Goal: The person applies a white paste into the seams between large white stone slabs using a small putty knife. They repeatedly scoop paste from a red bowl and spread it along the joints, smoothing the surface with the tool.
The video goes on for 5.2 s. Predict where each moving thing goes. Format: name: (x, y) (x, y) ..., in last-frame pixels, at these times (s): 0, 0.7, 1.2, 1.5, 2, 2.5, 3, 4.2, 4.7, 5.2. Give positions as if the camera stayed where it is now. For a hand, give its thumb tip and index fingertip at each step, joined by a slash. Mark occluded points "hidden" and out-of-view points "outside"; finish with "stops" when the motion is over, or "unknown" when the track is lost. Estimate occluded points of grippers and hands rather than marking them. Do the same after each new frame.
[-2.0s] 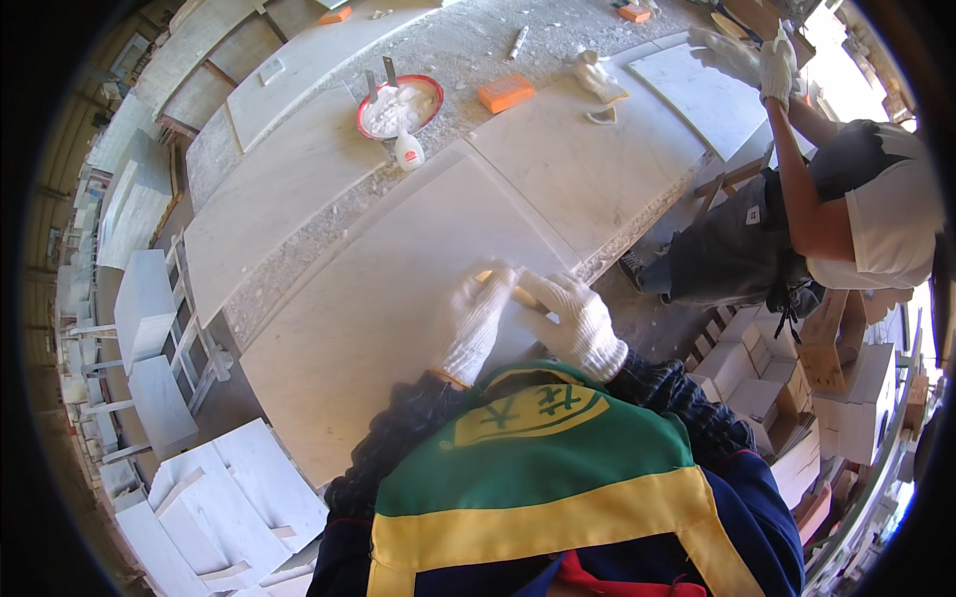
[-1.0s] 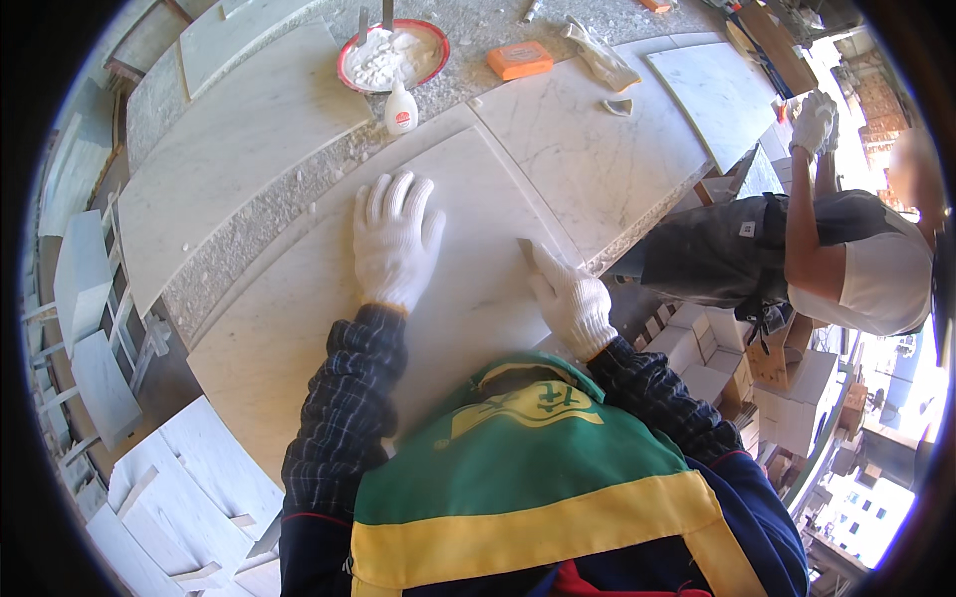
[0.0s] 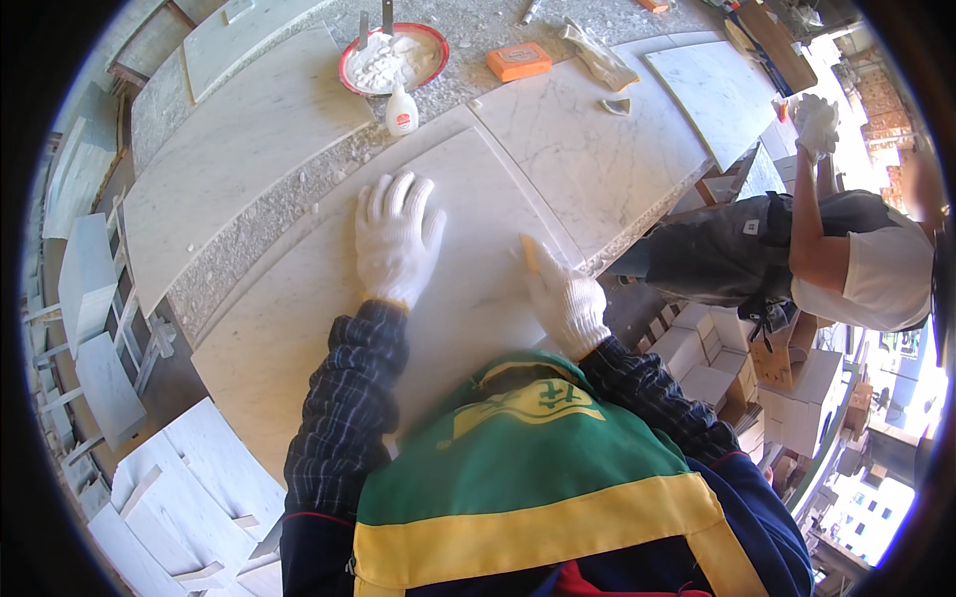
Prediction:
flat metal putty blade: (530, 252) (516, 243) (520, 248) (511, 240) (569, 245) (567, 264) (518, 227) (582, 358) (572, 184) (445, 74)
left hand: (436, 213)/(426, 182) (436, 212)/(426, 180) (436, 211)/(426, 180) (437, 210)/(427, 178) (456, 216)/(444, 176) (490, 317)/(496, 292) (368, 276)/(359, 252) (307, 256)/(304, 226) (378, 179)/(364, 135) (410, 143)/(380, 131)
right hand: (529, 275)/(526, 235) (522, 271)/(518, 242) (519, 273)/(517, 235) (516, 265)/(509, 234) (575, 271)/(581, 234) (582, 294)/(579, 253) (527, 241)/(524, 225) (586, 384)/(592, 358) (589, 221)/(590, 189) (472, 82)/(464, 75)

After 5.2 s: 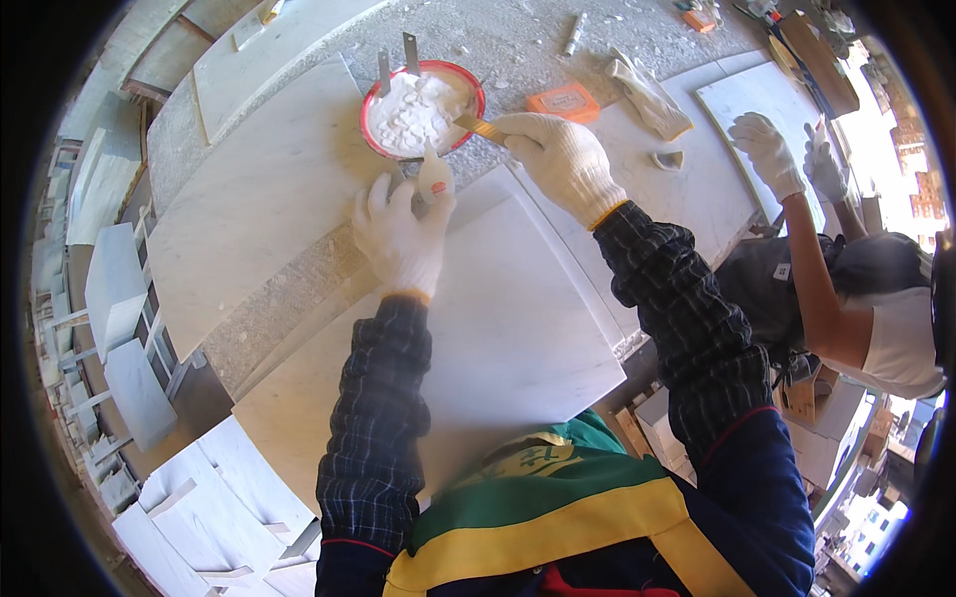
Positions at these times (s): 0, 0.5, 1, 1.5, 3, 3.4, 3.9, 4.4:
flat metal putty blade: (481, 128) (453, 130) (467, 127) (508, 182) (526, 382) (525, 383) (502, 234) (530, 245)
small white glue bottle with red label: (435, 178) (413, 193) (351, 277) (361, 269) (377, 282) (378, 284) (369, 281) (378, 276)
left hand: (445, 200)/(412, 186) (423, 210)/(401, 200) (368, 279)/(347, 271) (384, 268)/(362, 256) (399, 282)/(374, 263) (399, 284)/(376, 265) (394, 281)/(367, 271) (398, 280)/(374, 275)
right hand: (512, 140)/(503, 128) (468, 130)/(464, 124) (486, 126)/(476, 122) (532, 204)/(525, 188) (544, 401)/(538, 376) (546, 402)/(539, 376) (525, 252)/(516, 234) (555, 259)/(544, 238)

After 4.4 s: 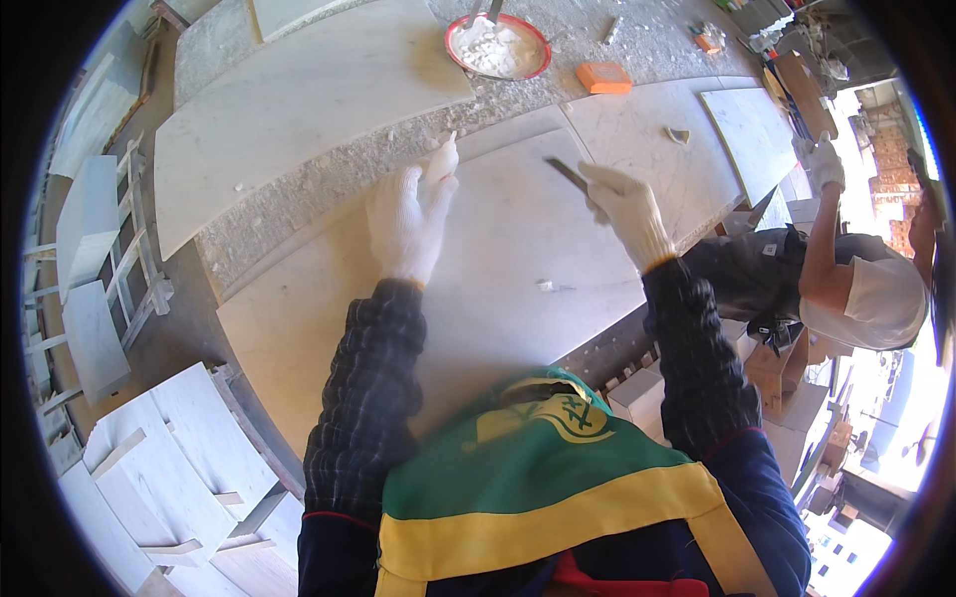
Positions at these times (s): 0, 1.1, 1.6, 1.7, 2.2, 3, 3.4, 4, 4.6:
flat metal putty blade: (569, 175) (554, 307) (553, 291) (552, 291) (551, 291) (551, 289) (552, 310) (553, 316) (558, 330)
small white glue bottle with red label: (442, 163) (435, 157) (436, 157) (436, 157) (436, 157) (436, 156) (438, 156) (449, 181) (491, 278)
left hand: (449, 182)/(421, 176) (444, 179)/(410, 163) (445, 179)/(413, 163) (445, 178)/(412, 163) (445, 179)/(412, 163) (446, 179)/(412, 161) (446, 179)/(414, 164) (452, 207)/(427, 185) (478, 287)/(483, 261)
right hand: (593, 186)/(580, 173) (565, 332)/(563, 309) (561, 321)/(563, 298) (561, 321)/(562, 299) (559, 321)/(561, 297) (558, 319)/(559, 293) (560, 335)/(561, 314) (565, 347)/(563, 319) (566, 357)/(569, 336)

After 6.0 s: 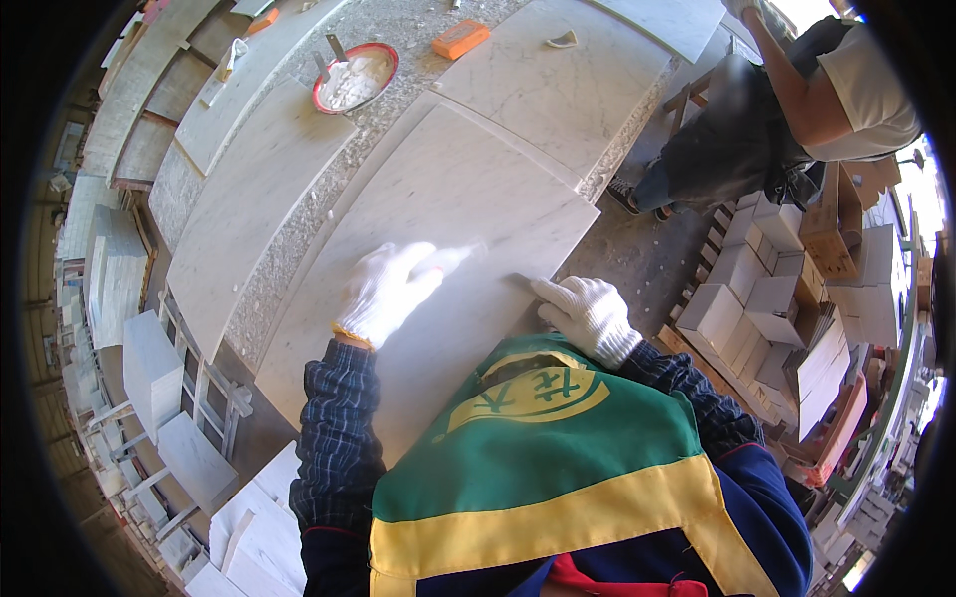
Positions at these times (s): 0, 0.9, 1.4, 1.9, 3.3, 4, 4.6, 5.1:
flat metal putty blade: (526, 284) (524, 283) (541, 222) (511, 172) (545, 167) (633, 237) (553, 215) (460, 218)
small white glue bottle with red label: (445, 261) (443, 260) (397, 216) (370, 121) (377, 112) stops
left hand: (434, 275)/(424, 251) (434, 272)/(422, 250) (396, 226)/(388, 210) (373, 128)/(360, 133) (486, 244)/(478, 195) (496, 258)/(498, 200) (490, 292)/(505, 246) (461, 227)/(462, 218)
right hand: (543, 309)/(537, 283) (544, 309)/(537, 283) (552, 248)/(544, 215) (521, 202)/(527, 175) (553, 198)/(557, 174) (635, 270)/(642, 249) (562, 249)/(564, 223) (479, 256)/(466, 212)

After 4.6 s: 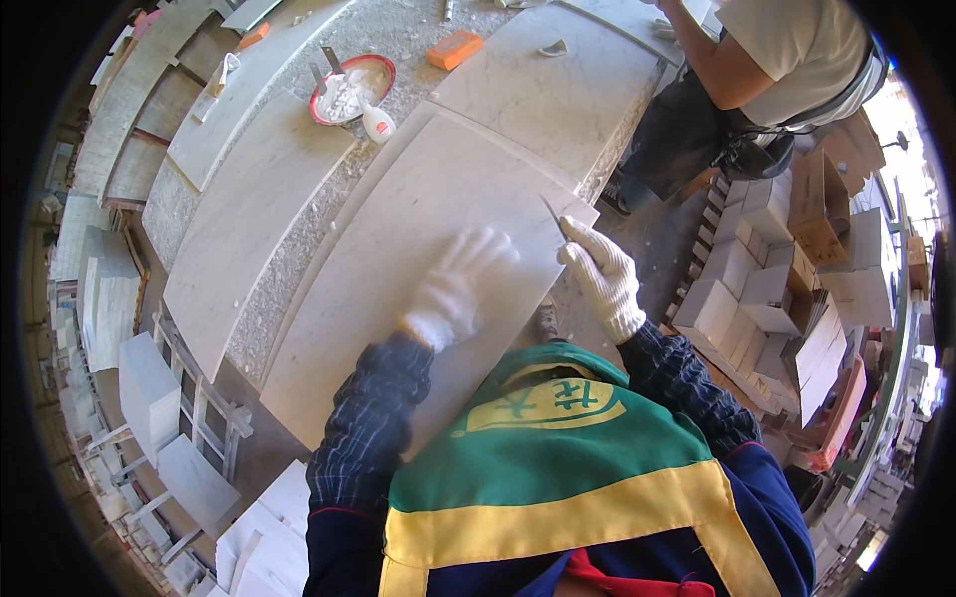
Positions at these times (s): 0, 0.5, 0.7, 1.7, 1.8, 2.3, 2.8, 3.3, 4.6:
flat metal putty blade: (554, 218) (466, 224) (502, 229) (495, 245) (492, 244) (478, 246) (488, 249) (478, 251) (616, 274)
left hand: (495, 298)/(507, 251) (466, 232)/(466, 224) (450, 237)/(444, 226) (413, 237)/(398, 215) (414, 237)/(398, 216) (409, 237)/(396, 217) (407, 236)/(396, 216) (408, 234)/(396, 215) (317, 305)/(311, 297)
right hand: (565, 251)/(565, 226) (487, 260)/(472, 218) (522, 250)/(508, 223) (522, 258)/(484, 233) (522, 260)/(485, 237) (500, 255)/(468, 241) (507, 263)/(486, 245) (500, 258)/(480, 242) (619, 288)/(620, 261)

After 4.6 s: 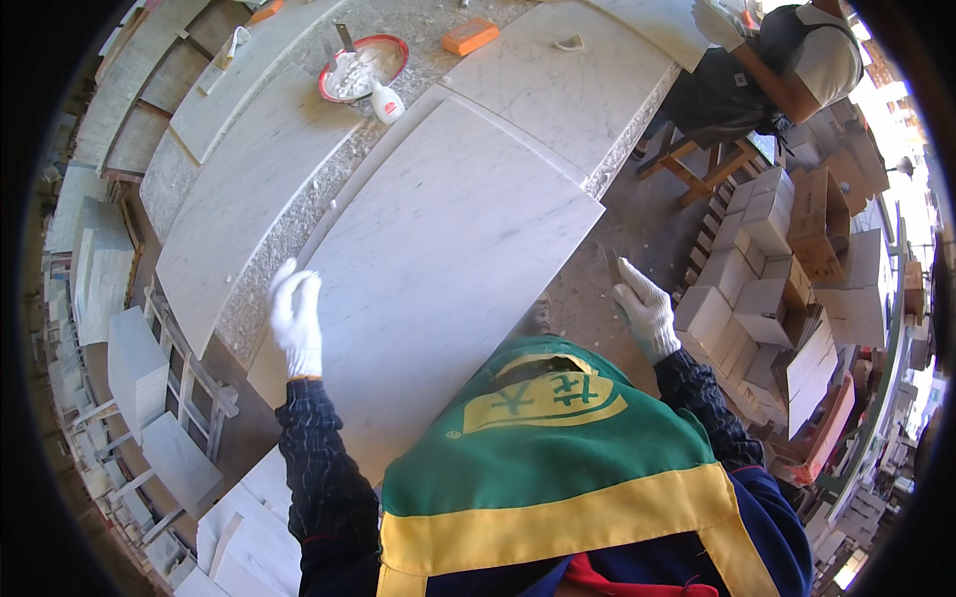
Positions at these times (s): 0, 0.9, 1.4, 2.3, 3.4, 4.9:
flat metal putty blade: (615, 272) (616, 283) (636, 301) (523, 292) (517, 271) (516, 271)
left hand: (312, 284)/(306, 276) (504, 339)/(457, 247) (455, 200)/(430, 161) (345, 212)/(354, 185) (381, 227)/(377, 211) (383, 227)/(379, 211)
right hand: (618, 286)/(620, 259) (621, 301)/(624, 275) (635, 320)/(641, 296) (543, 317)/(530, 294) (539, 298)/(517, 259) (536, 297)/(515, 267)

